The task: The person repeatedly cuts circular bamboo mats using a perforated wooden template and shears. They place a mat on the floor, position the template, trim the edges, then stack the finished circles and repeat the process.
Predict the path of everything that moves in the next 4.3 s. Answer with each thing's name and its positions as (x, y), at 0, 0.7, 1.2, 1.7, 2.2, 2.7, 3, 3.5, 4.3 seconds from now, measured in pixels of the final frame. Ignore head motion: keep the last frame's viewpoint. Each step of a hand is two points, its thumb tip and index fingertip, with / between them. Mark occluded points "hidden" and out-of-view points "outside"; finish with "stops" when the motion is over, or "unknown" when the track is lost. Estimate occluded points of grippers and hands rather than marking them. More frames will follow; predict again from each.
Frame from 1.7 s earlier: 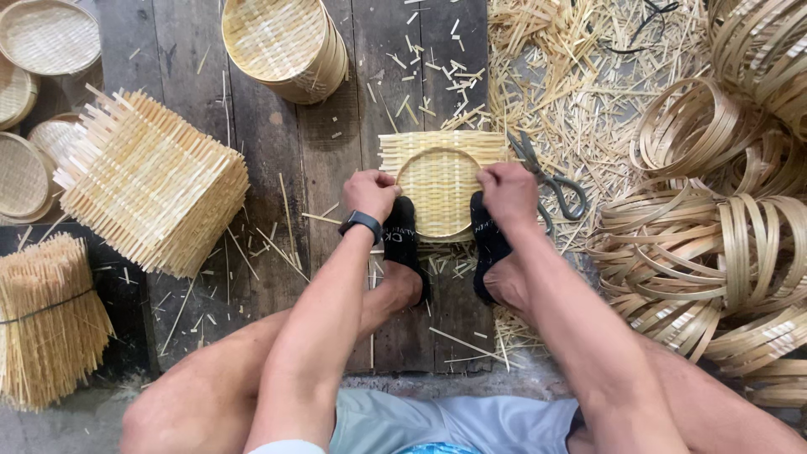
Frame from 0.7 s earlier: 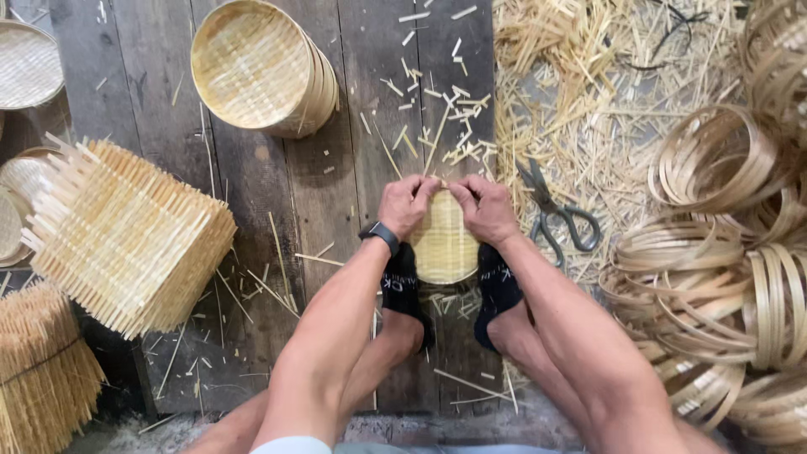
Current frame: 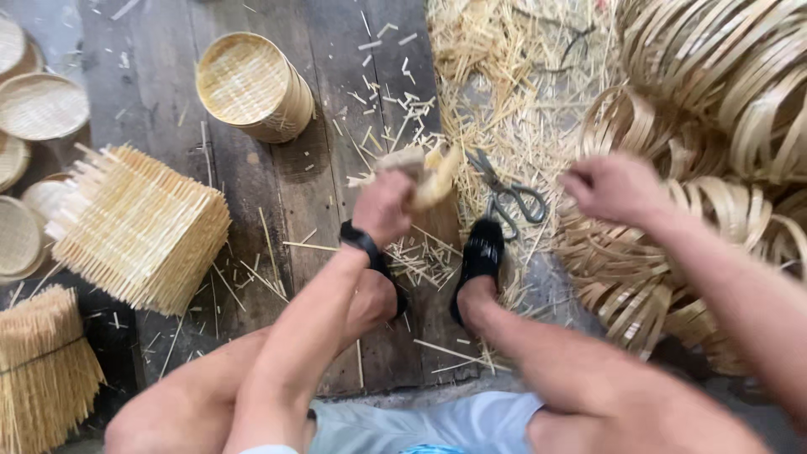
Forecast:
large metal shears: (504, 195) (503, 208) (473, 209) (469, 208) (475, 207) stops
round wooden template with block handle: (410, 180) (408, 212) (416, 210) (421, 212) (417, 218) stops
woven bamboo mat: (419, 177) (407, 208) (416, 205) (421, 210) (416, 216) stops
left hand: (408, 205)/(409, 194) (431, 232)/(384, 187) (447, 228)/(395, 189) (432, 241)/(414, 185) (420, 243)/(412, 188) (434, 231)/(386, 191) (428, 236)/(399, 187) (433, 226)/(388, 191) (419, 239)/(413, 188)
right hand: (562, 185)/(566, 190) (505, 236)/(512, 225) (477, 225)/(504, 208) (482, 215)/(501, 205) (490, 211)/(507, 208) (488, 213)/(507, 207) (486, 211)/(503, 207) (490, 215)/(503, 204) (485, 217)/(505, 206)

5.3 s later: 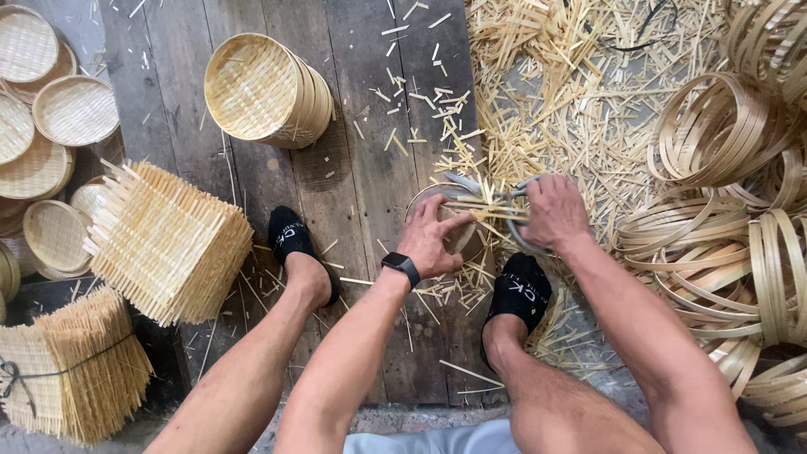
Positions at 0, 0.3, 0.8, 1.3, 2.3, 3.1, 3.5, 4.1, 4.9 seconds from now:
large metal shears: (498, 206) (519, 202) (599, 205) (600, 113) (561, 173) stops
round wooden template with block handle: (444, 222) (446, 224) (437, 212) (436, 211) (456, 236) (454, 223) (455, 223) (469, 230) (484, 274)
woven bamboo mat: hidden hidden hidden hidden hidden hidden hidden (463, 222) (413, 210)
thin bamboo hoop: hidden hidden hidden hidden (457, 232) (454, 223) (455, 224) (463, 222) (413, 210)
left hand: (459, 263)/(472, 219) (450, 267)/(473, 230) (462, 230)/(435, 190) (460, 230)/(433, 189) (455, 190)/(446, 186) (426, 236)/(427, 233) (435, 235)/(438, 234) (451, 224)/(449, 206) (459, 232)/(445, 206)
right hand: (522, 216)/(545, 201) (533, 217)/(558, 202) (583, 218)/(616, 213) (602, 122)/(624, 128) (487, 222)/(490, 222) (491, 244)/(488, 241) (484, 246)/(484, 246) (452, 242)/(478, 220) (514, 279)/(498, 255)

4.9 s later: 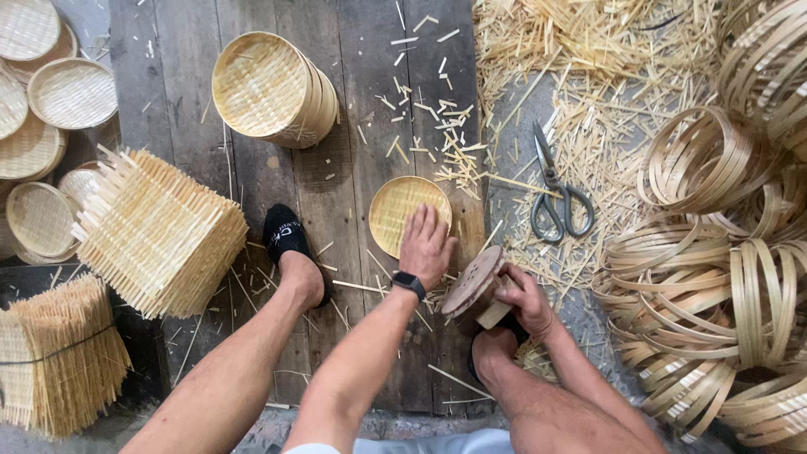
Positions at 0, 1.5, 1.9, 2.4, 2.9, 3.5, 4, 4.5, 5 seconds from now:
round wooden template with block handle: (475, 285) (469, 262) (444, 232) (443, 226) (443, 226) hidden hidden hidden hidden
woven bamboo mat: (410, 217) (255, 82) stops
thin bamboo hoop: (410, 217) (255, 82) stops
woven bamboo mat: hidden (154, 229) (154, 229) (151, 218) (318, 177) (433, 231) stops
left hand: (453, 242)/(440, 215) (360, 171)/(349, 162) (412, 219)/(409, 207) (206, 238)/(185, 223) (357, 232)/(364, 210) (400, 232)/(392, 224) (389, 233)/(371, 217) (325, 212)/(296, 199) (318, 203)/(291, 190)
right hand: (504, 291)/(489, 267) (501, 272)/(481, 242) (477, 222)/(480, 236) (494, 244)/(486, 257) (527, 220)/(498, 225) (479, 227)/(488, 214) (526, 223)/(548, 204) outside outside

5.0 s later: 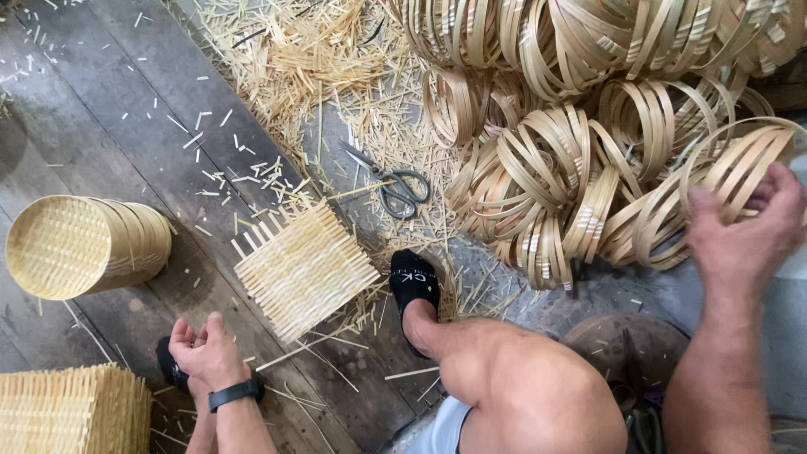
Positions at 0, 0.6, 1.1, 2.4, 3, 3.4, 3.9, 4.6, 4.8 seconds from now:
thin bamboo hoop: (746, 170) (702, 71) (375, 190) (336, 287) (329, 285) (328, 262) stops
left hand: (213, 318)/(181, 323) (227, 299)/(194, 298) (311, 250)/(328, 225) (238, 250)/(286, 261) (265, 259)/(267, 284) (273, 269)/(273, 267) (296, 284)/(287, 279) stops
right hand: (712, 200)/(758, 178) (667, 141)/(672, 139) (451, 191)/(436, 196) (284, 261)/(294, 232) (325, 215)/(362, 224) (353, 228)/(356, 219) stops

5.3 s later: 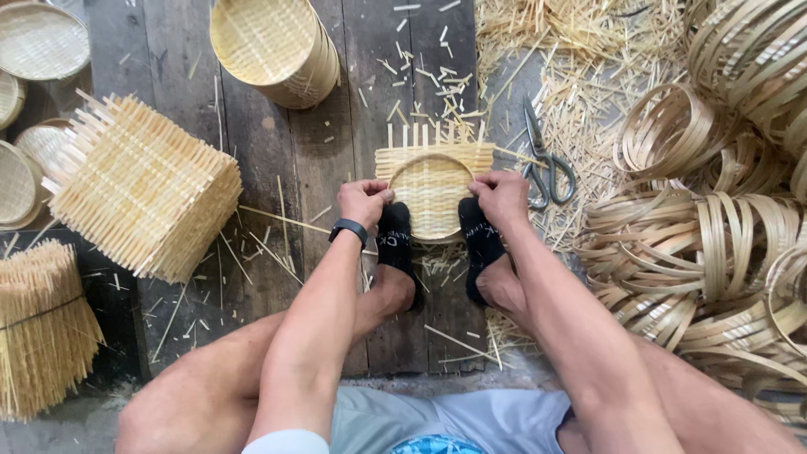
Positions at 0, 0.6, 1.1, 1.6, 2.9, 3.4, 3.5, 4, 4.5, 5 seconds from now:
large metal shears: (543, 160) (543, 160) (543, 160) (543, 160) (525, 201) (494, 216) (507, 213) (502, 206) (492, 200) (490, 202)
woven bamboo mat: (434, 187) (451, 176) (437, 194) (434, 186) (445, 189) stops
left hand: (391, 190)/(386, 184) (429, 162)/(429, 159) (429, 161)/(426, 165) (430, 165)/(421, 141) (434, 235)/(444, 171) (440, 229)/(425, 167) (441, 229)/(424, 169) (466, 220)/(423, 170) (451, 224)/(429, 169) (429, 230)/(450, 178)
right hand: (472, 183)/(475, 177) (414, 251)/(415, 205) (443, 163)/(443, 162) (521, 124)/(508, 122) (506, 226)/(515, 218) (481, 233)/(486, 243) (489, 231)/(510, 242) (521, 211)/(531, 213) (504, 219)/(528, 205) (502, 211)/(518, 195)

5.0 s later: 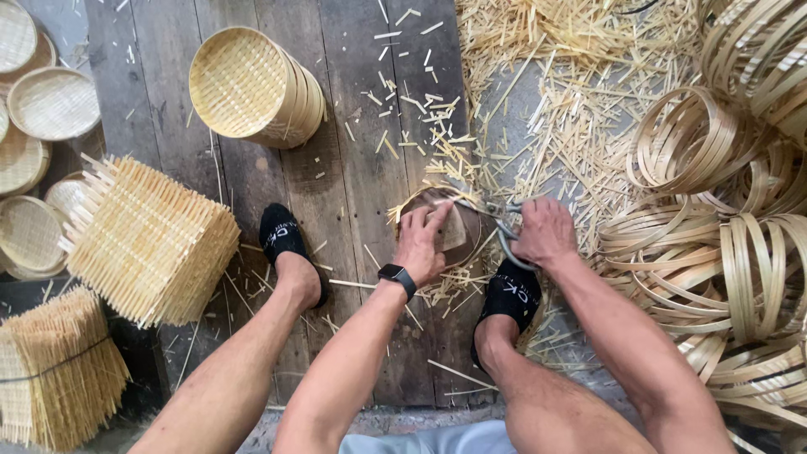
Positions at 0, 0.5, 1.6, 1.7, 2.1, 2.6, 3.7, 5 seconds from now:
large metal shears: (497, 221) (499, 222) (498, 221) (496, 222) (492, 218) (499, 219) (509, 217) (537, 190)
round wooden template with block handle: (440, 227) (439, 228) (438, 228) (438, 229) (435, 226) (434, 228) (436, 231) (448, 246)
thin bamboo hoop: hidden hidden hidden hidden hidden hidden (436, 231) (448, 246)
left hand: (432, 254)/(450, 201) (442, 257)/(447, 203) (456, 248)/(417, 199) (452, 253)/(422, 199) (441, 248)/(418, 197) (438, 258)/(434, 201) (443, 264)/(452, 212) (413, 238)/(410, 233)
right hand: (511, 228)/(528, 211) (510, 235)/(532, 231) (507, 233)/(532, 215) (509, 237)/(532, 222) (512, 228)/(526, 219) (516, 225)/(533, 224) (527, 228)/(538, 231) (482, 245)/(484, 241)

